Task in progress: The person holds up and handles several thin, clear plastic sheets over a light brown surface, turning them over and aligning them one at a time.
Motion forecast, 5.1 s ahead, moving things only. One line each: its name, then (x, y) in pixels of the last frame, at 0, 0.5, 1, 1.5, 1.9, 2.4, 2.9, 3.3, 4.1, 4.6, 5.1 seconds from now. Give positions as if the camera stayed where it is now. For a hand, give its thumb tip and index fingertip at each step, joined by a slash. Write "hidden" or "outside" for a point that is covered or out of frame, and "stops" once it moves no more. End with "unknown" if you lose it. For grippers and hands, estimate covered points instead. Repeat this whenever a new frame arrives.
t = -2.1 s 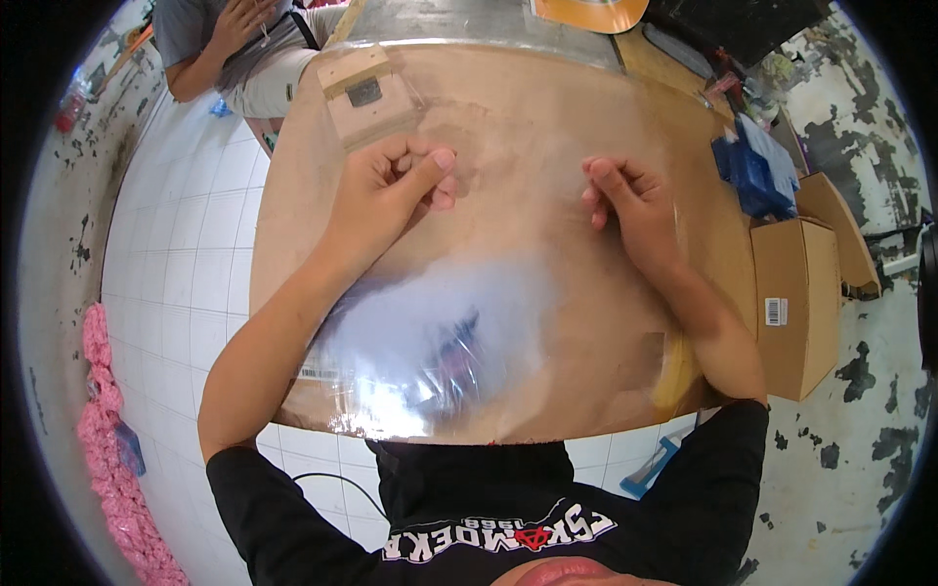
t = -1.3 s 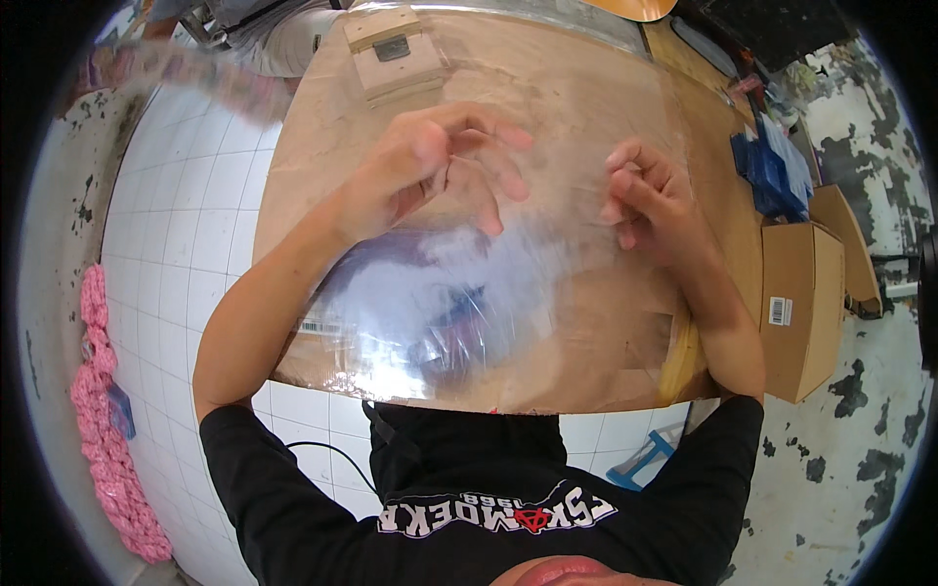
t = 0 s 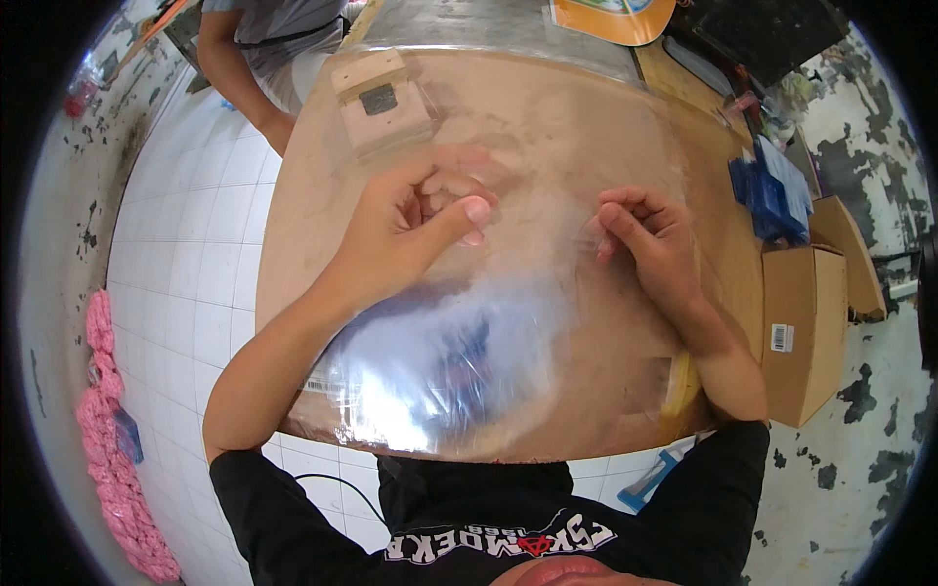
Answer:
clear plastic sheet: (550, 212) (570, 205) (574, 204) (568, 204) (547, 206) (544, 212) (545, 211) (546, 212) (538, 209) (547, 213) (536, 211)
left hand: (480, 203)/(492, 176) (457, 184)/(469, 190) (448, 174)/(464, 188) (453, 180)/(468, 183) (459, 188)/(468, 193) (458, 186)/(464, 198) (457, 187)/(462, 201) (462, 192)/(468, 206) (455, 183)/(465, 193) (479, 210)/(484, 204) (475, 204)/(476, 204)
right hand: (610, 209)/(601, 199) (642, 183)/(629, 181) (647, 180)/(633, 178) (644, 182)/(630, 180) (629, 198)/(618, 197) (634, 195)/(620, 208) (634, 195)/(615, 210) (613, 206)/(602, 216) (608, 206)/(591, 207) (618, 198)/(596, 196) (593, 219)/(581, 210)

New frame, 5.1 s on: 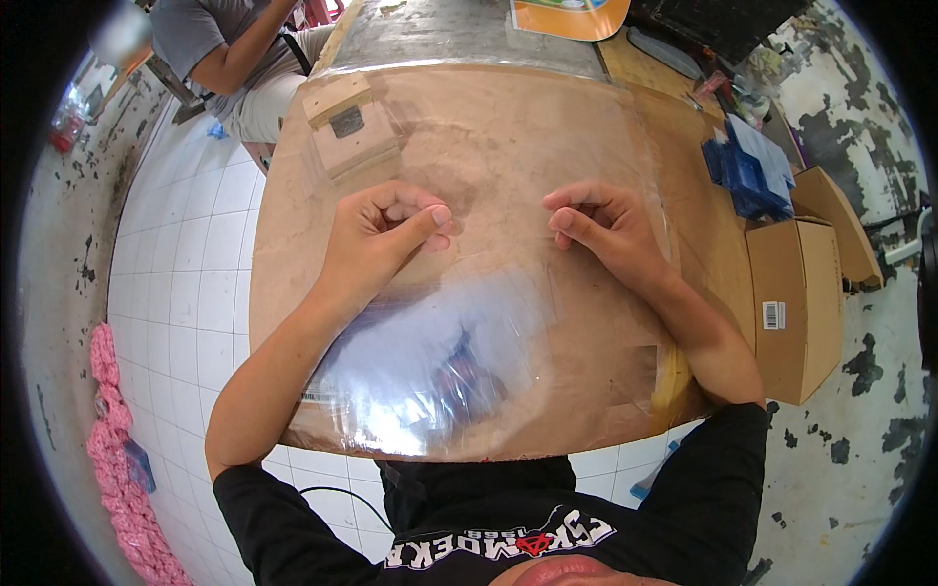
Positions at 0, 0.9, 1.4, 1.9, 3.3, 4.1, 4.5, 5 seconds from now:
clear plastic sheet: (501, 212) (518, 179) (516, 175) (515, 191) (524, 186) (521, 194) (518, 201) (519, 213)
left hand: (441, 211)/(442, 212) (432, 202)/(438, 190) (428, 201)/(439, 187) (435, 202)/(445, 205) (436, 206)/(447, 200) (432, 209)/(444, 198) (437, 208)/(447, 201) (447, 221)/(449, 220)
right hand: (558, 214)/(546, 207) (592, 177)/(578, 179) (590, 181)/(578, 183) (579, 196)/(567, 199) (587, 183)/(575, 187) (585, 183)/(572, 191) (584, 201)/(573, 206) (591, 194)/(578, 195)

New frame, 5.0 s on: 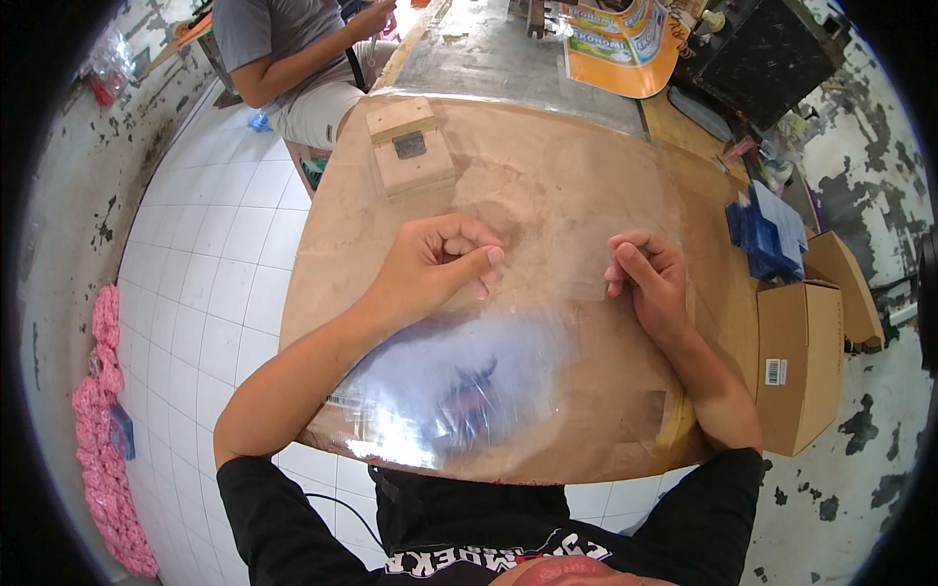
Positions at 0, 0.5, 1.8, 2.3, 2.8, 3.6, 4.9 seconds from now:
clear plastic sheet: (560, 256) (564, 252) (578, 310) (487, 371) (437, 378) (432, 393) hidden
left hand: (496, 255)/(496, 254) (486, 228)/(467, 239) (422, 450)/(396, 331) (452, 461)/(412, 341) (457, 457)/(462, 422) (453, 458)/(461, 446) (389, 302)/(391, 271)
right hand: (625, 247)/(612, 246) (623, 240)/(617, 242) (618, 275)/(608, 271) (528, 355)/(532, 352) (500, 362)/(496, 341) (485, 386)/(490, 372) (490, 365)/(495, 331)

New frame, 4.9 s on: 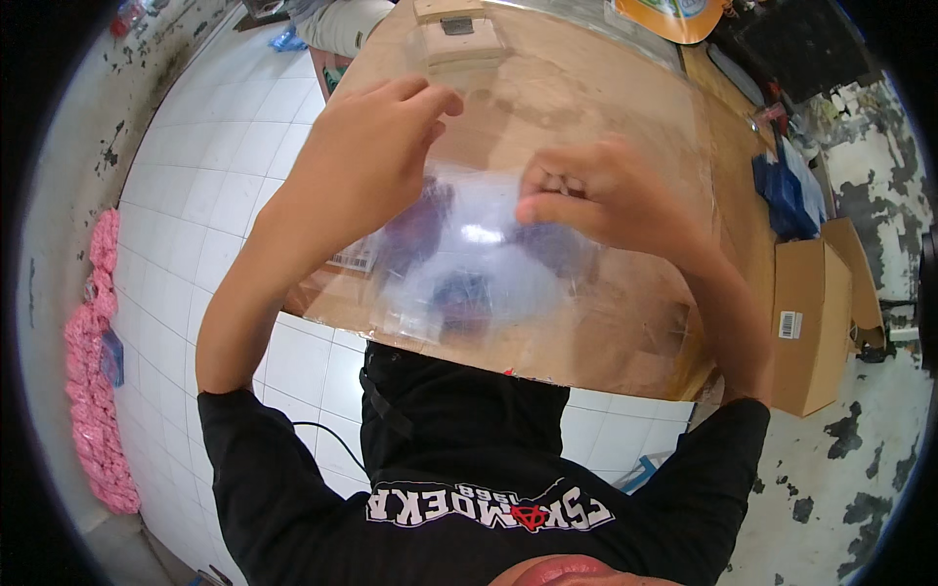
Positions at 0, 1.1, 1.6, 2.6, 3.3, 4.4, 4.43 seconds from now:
clear plastic sheet: hidden hidden (528, 210) (539, 212) (702, 121) (811, 173) (816, 170)
small bunch of clear plastic sheets: hidden hidden hidden (515, 232) (563, 221) stops
left hand: (432, 142)/(440, 111) (518, 143)/(521, 141) (521, 183)/(524, 174) (540, 205)/(528, 191) (531, 208)/(538, 185) stops
right hand: (531, 221)/(538, 192) (548, 260)/(545, 183) (551, 230)/(559, 192) (561, 204)/(568, 198) (724, 133)/(728, 119) (822, 170)/(822, 174) (830, 171)/(830, 174)

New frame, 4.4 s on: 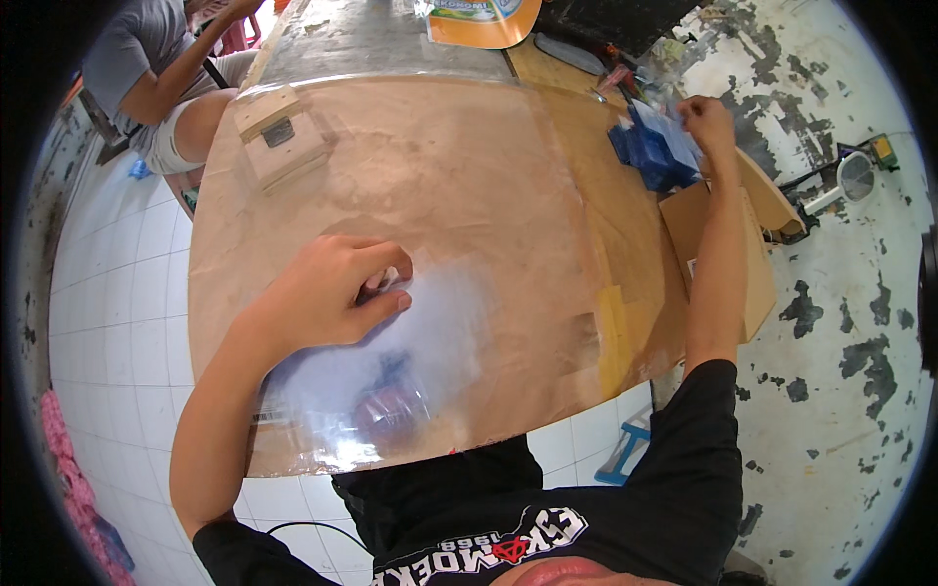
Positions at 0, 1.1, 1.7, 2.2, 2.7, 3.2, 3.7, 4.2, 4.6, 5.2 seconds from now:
small bunch of clear plastic sheets: (432, 308) (469, 304) (472, 293) (435, 261) (427, 237) (435, 236) (436, 246) (436, 240) (440, 230) (443, 233)
clear plastic sheet: hidden hidden hidden (507, 265) (577, 233) hidden hidden hidden hidden hidden
left hand: (399, 305)/(400, 280) (438, 295)/(460, 275) (434, 268)/(460, 270) (386, 233)/(397, 259) (371, 212)/(385, 231) (387, 215)/(409, 228) (394, 212)/(419, 223) (392, 211)/(418, 219) (388, 213)/(410, 219) (393, 211)/(405, 216)
right hand: (683, 106)/(684, 108) (461, 278)/(440, 234) (465, 269)/(458, 248) (534, 241)/(554, 224) (572, 227)/(575, 231) (412, 263)/(398, 215) (430, 216)/(425, 194) (422, 216)/(415, 191) (442, 194)/(448, 185) (423, 215)/(418, 189)

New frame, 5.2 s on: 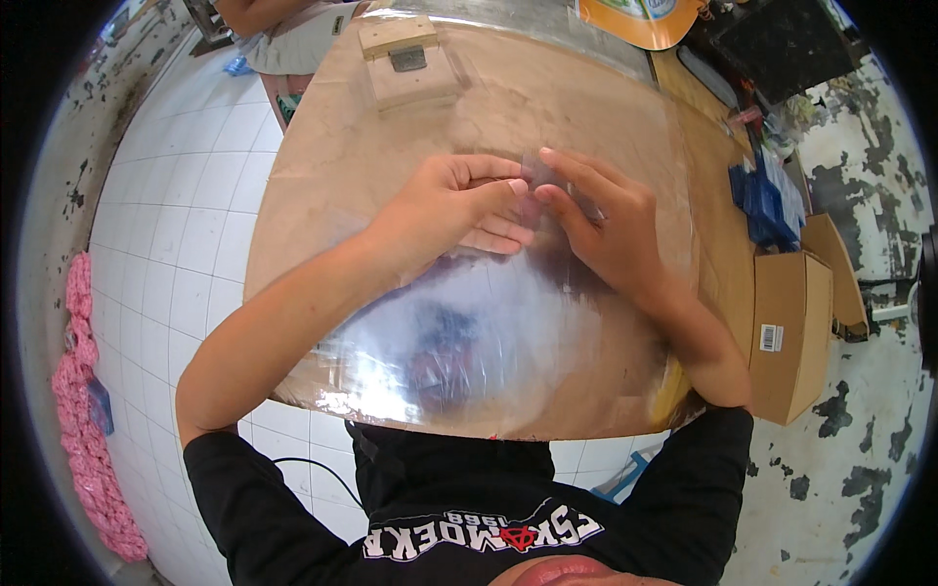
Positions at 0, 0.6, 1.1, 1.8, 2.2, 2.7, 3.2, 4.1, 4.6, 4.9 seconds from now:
small bunch of clear plastic sheets: (564, 217) (572, 217) (550, 204) (544, 213) (558, 195) (558, 195) (562, 222) (575, 199) (569, 200) (574, 191)
clear plastic sheet: hidden (708, 223) (514, 333) hidden hidden hidden hidden hidden hidden hidden
clear plastic sheet: hidden hidden hidden hidden (732, 192) (510, 334) hidden hidden hidden hidden
clear plastic sheet: hidden hidden hidden hidden hidden hidden hidden (677, 195) (752, 210) (507, 329)
left hand: (523, 177)/(528, 186) (504, 166)/(510, 189) (515, 166)/(521, 184) (513, 153)/(519, 180) (502, 145)/(506, 170) (515, 165)/(518, 184) (529, 186)/(545, 187) (510, 169)/(521, 191) (521, 174)/(528, 194) (528, 181)/(540, 190)
right hand: (550, 191)/(553, 164) (742, 202)/(744, 188) (512, 302)/(533, 283) (573, 176)/(581, 157) (772, 132)/(763, 114) (506, 333)/(512, 307) (555, 196)/(556, 148) (729, 130)/(716, 129) (782, 174)/(766, 169) (509, 283)/(509, 268)

